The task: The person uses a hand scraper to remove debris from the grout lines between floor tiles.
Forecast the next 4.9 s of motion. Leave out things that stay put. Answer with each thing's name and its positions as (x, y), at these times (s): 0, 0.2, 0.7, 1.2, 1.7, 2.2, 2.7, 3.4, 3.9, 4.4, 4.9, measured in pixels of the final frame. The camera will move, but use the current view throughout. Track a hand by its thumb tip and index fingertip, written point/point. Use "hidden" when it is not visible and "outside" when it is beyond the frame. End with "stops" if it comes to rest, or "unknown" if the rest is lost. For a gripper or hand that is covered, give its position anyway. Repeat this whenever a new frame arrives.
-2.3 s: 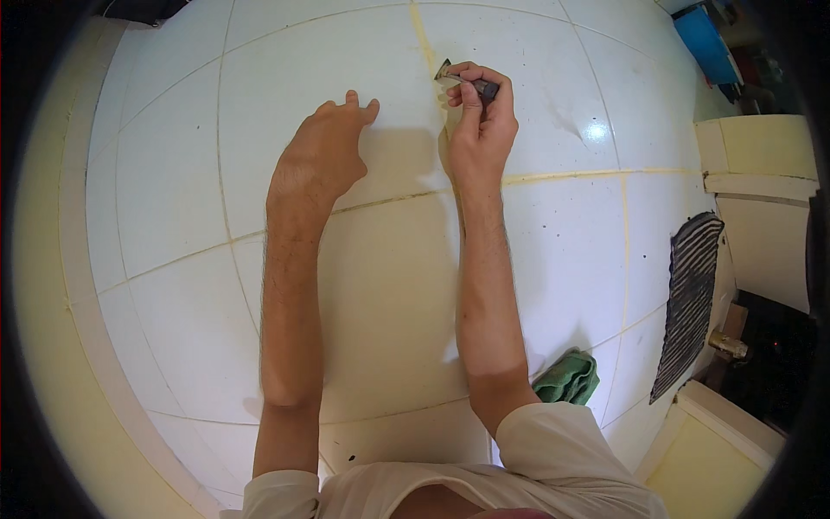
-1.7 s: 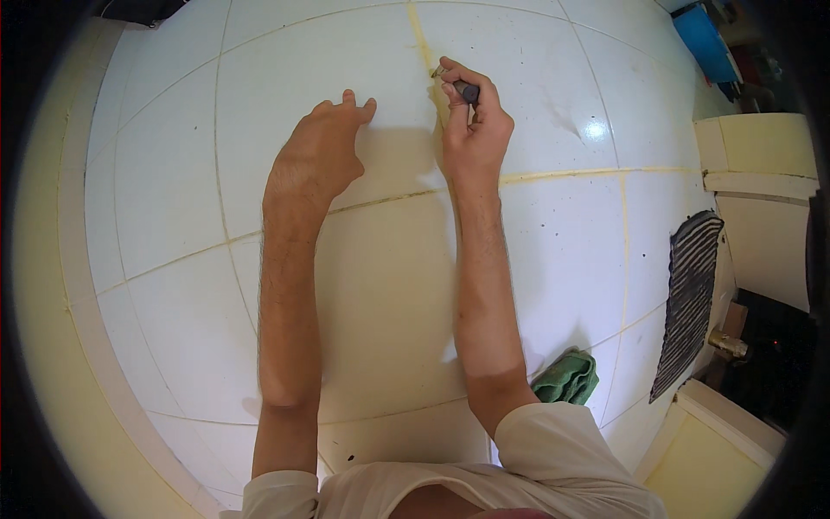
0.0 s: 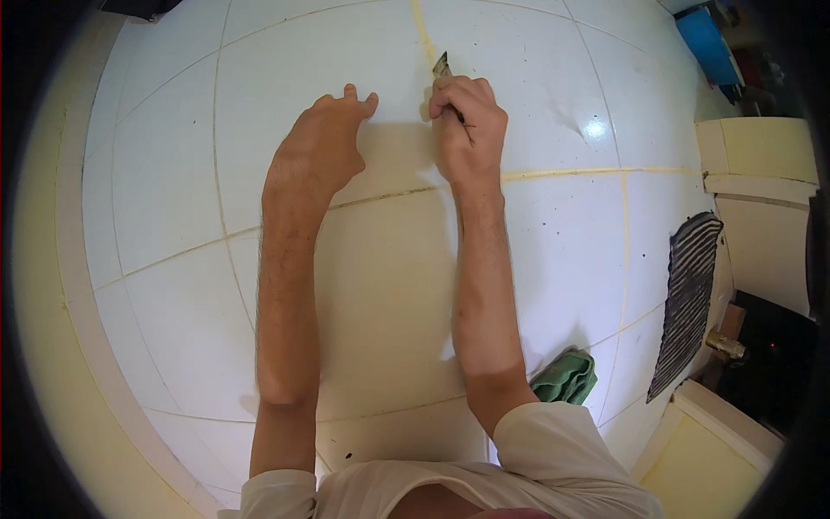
metal hand scraper: (447, 83) (454, 88) (452, 89) (451, 90) (446, 84) (452, 82) (459, 89) (447, 82) (457, 85) (454, 88) (467, 96)
right hand: (456, 112)/(442, 111) (459, 120)/(447, 117) (457, 126)/(448, 122) (458, 126)/(446, 121) (455, 122)/(442, 115) (466, 123)/(449, 117) (470, 126)/(457, 119) (455, 127)/(444, 122) (460, 125)/(451, 119) (461, 124)/(450, 118) (477, 124)/(459, 112)

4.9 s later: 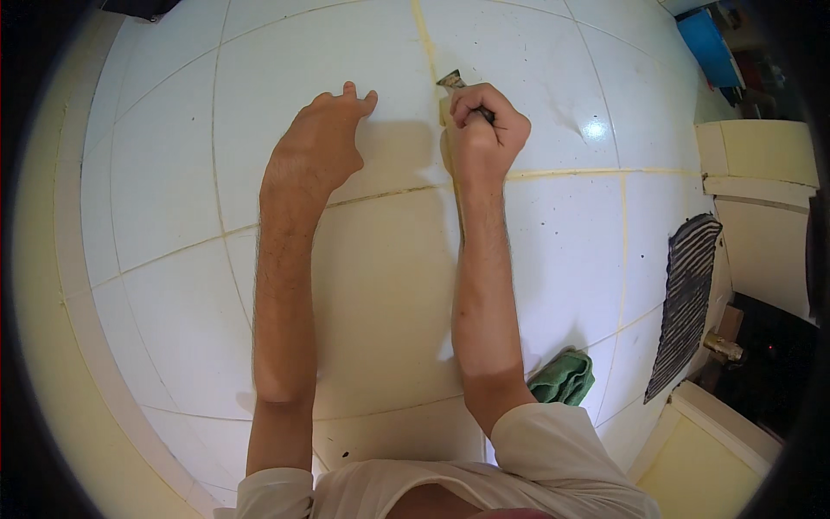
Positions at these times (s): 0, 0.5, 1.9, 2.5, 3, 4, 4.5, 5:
metal hand scraper: (464, 93) (467, 94) (445, 82) (444, 83) (445, 82) (466, 77) stops
right hand: (474, 122)/(457, 109) (478, 118)/(464, 106) (449, 126)/(442, 120) (447, 124)/(442, 119) (450, 121)/(440, 117) (467, 74)/(461, 67) stops

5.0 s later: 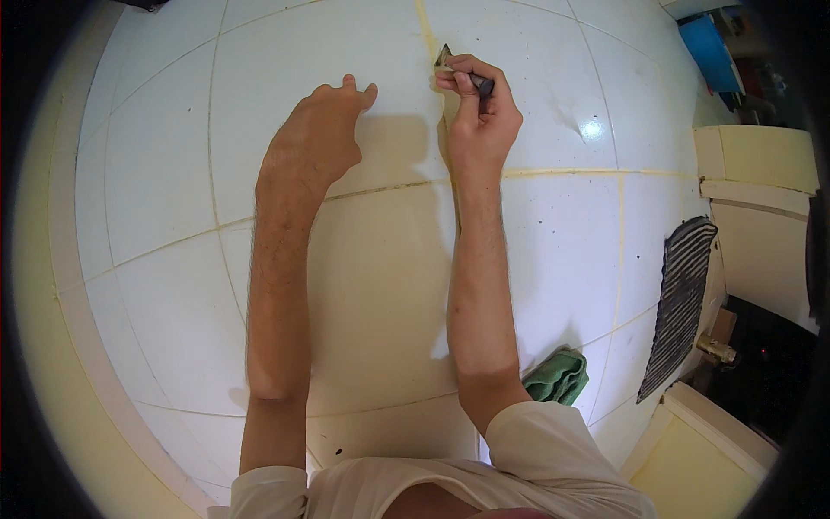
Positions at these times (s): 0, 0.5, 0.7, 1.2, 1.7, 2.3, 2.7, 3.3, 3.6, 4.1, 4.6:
metal hand scraper: (464, 74) (464, 75) (449, 82) (460, 79) (460, 76) (466, 76) (456, 72) (468, 78) (483, 76) (482, 94) (449, 78)
right hand: (467, 74)/(458, 64) (467, 77)/(461, 68) (447, 78)/(446, 75) (474, 70)/(478, 68) (464, 74)/(468, 70) (467, 71)/(464, 70) (458, 77)/(459, 77) (462, 78)/(472, 74) (487, 73)/(489, 73) (513, 77)/(499, 82) (466, 71)/(463, 73)

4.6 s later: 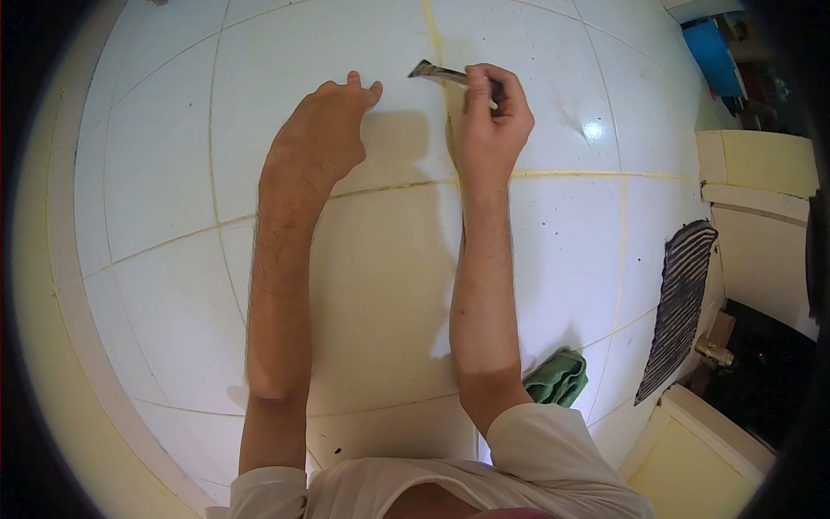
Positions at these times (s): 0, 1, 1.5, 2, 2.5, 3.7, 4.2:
metal hand scraper: (456, 78) (487, 85) (486, 84) (481, 88) (485, 84) (468, 87) (484, 85)
right hand: (473, 71)/(470, 72) (508, 73)/(508, 54) (491, 75)/(482, 74) (487, 69)/(477, 65) (489, 75)/(491, 68) (470, 75)/(481, 74) (481, 73)/(493, 77)

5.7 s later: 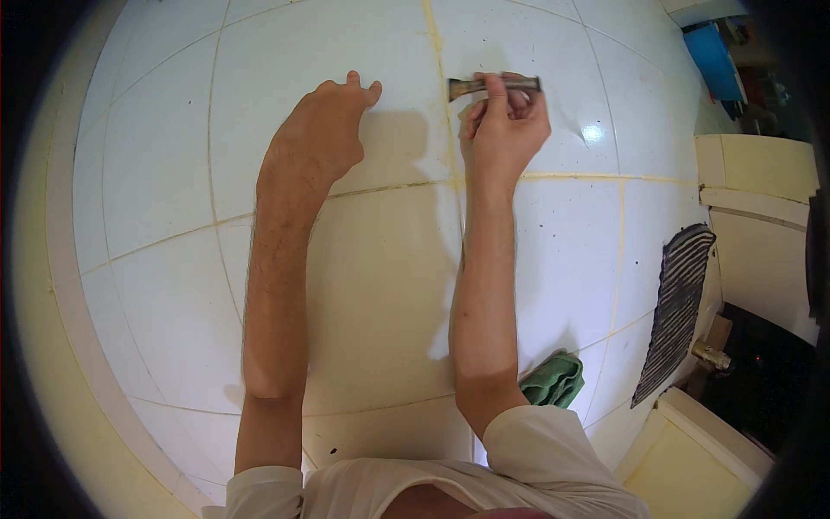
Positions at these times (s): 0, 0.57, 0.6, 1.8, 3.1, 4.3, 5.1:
metal hand scraper: (494, 84) (486, 79) (487, 81) (466, 81) (483, 84) (479, 82) (485, 87)
left hand: (343, 155)/(372, 86) (340, 155)/(367, 88) (343, 154)/(371, 89) (325, 155)/(352, 86) (339, 154)/(367, 87) (330, 154)/(356, 87) (338, 154)/(364, 89)
right hand: (492, 76)/(498, 79) (485, 75)/(485, 71) (487, 76)/(487, 72) (465, 72)/(464, 74) (481, 76)/(480, 77) (478, 71)/(478, 81) (487, 71)/(481, 80)

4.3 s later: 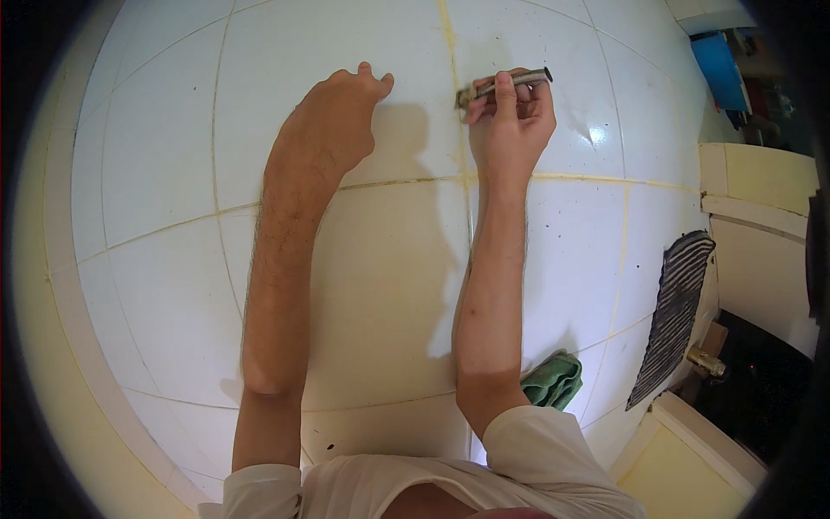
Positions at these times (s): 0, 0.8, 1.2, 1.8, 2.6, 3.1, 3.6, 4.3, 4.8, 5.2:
metal hand scraper: (503, 84) (509, 90) (527, 89) (521, 88) (524, 89) (516, 88) (517, 87) (511, 85) (511, 86) (506, 92)
right hand: (503, 73)/(502, 83) (512, 74)/(505, 83) (529, 82)/(526, 82) (525, 81)/(522, 83) (524, 81)/(526, 80) (512, 79)/(522, 73) (510, 82)/(522, 77) (505, 80)/(516, 73) (506, 78)/(507, 77) (503, 82)/(500, 84)

